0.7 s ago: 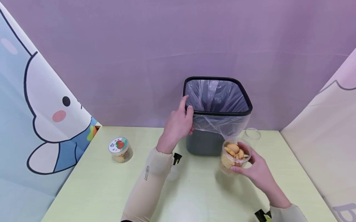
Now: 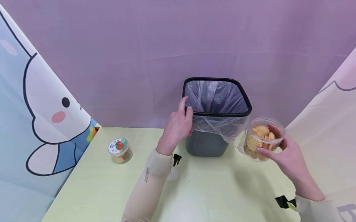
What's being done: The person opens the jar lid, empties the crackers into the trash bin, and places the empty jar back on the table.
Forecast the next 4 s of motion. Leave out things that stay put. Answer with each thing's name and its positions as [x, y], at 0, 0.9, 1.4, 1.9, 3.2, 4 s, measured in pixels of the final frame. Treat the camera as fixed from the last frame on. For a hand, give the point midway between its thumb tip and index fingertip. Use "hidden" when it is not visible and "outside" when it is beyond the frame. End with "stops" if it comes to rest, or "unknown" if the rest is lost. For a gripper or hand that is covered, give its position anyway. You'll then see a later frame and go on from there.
large clear plastic jar: [263, 139] [270, 111] [265, 100] [256, 91] [242, 94] [240, 94]
right hand: [262, 137] [268, 108] [262, 101] [257, 93] [244, 93] [241, 93]

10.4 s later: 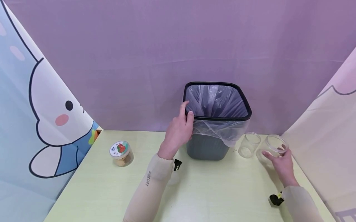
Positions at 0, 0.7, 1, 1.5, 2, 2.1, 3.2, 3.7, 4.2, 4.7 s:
small clear jar of crackers: [122, 155] [122, 155] [122, 155] [122, 155] [122, 155] [122, 155] [126, 155] [128, 154] [146, 158] [174, 172]
jar lid with tomato label: [120, 149] [120, 149] [120, 149] [120, 149] [120, 149] [120, 149] [122, 148] [126, 147] [145, 152] [172, 166]
left hand: [190, 106] [189, 107] [186, 112] [159, 128] [131, 139] [128, 140] [120, 148] [124, 147] [143, 154] [171, 169]
right hand: [274, 149] [281, 156] [281, 159] [273, 163] [253, 170] [249, 171] [228, 177] [229, 177] [228, 178] [216, 180]

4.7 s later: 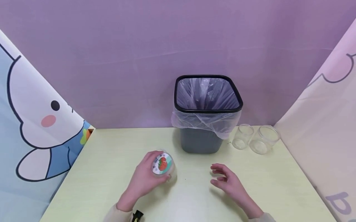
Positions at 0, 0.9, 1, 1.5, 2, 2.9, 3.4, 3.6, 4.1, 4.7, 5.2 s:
small clear jar of crackers: [165, 170] [192, 182] stops
jar lid with tomato label: [162, 163] [190, 177] stops
left hand: [165, 165] [195, 181] [196, 182] [193, 179] [192, 179] [192, 178] [191, 178] [190, 178] [187, 176] [190, 177] [190, 177]
right hand: [211, 174] [192, 180] stops

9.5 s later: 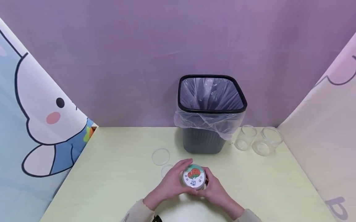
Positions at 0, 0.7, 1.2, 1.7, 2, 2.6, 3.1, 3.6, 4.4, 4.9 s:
jar lid with tomato label: [194, 176] [194, 176] [194, 176] [194, 175] [194, 175] [194, 175] [194, 176] [193, 176] [193, 173] [188, 169]
left hand: [194, 176] [192, 174] [195, 177] [196, 176] [198, 175] [194, 172] [192, 178] [193, 176] [194, 174] [188, 169]

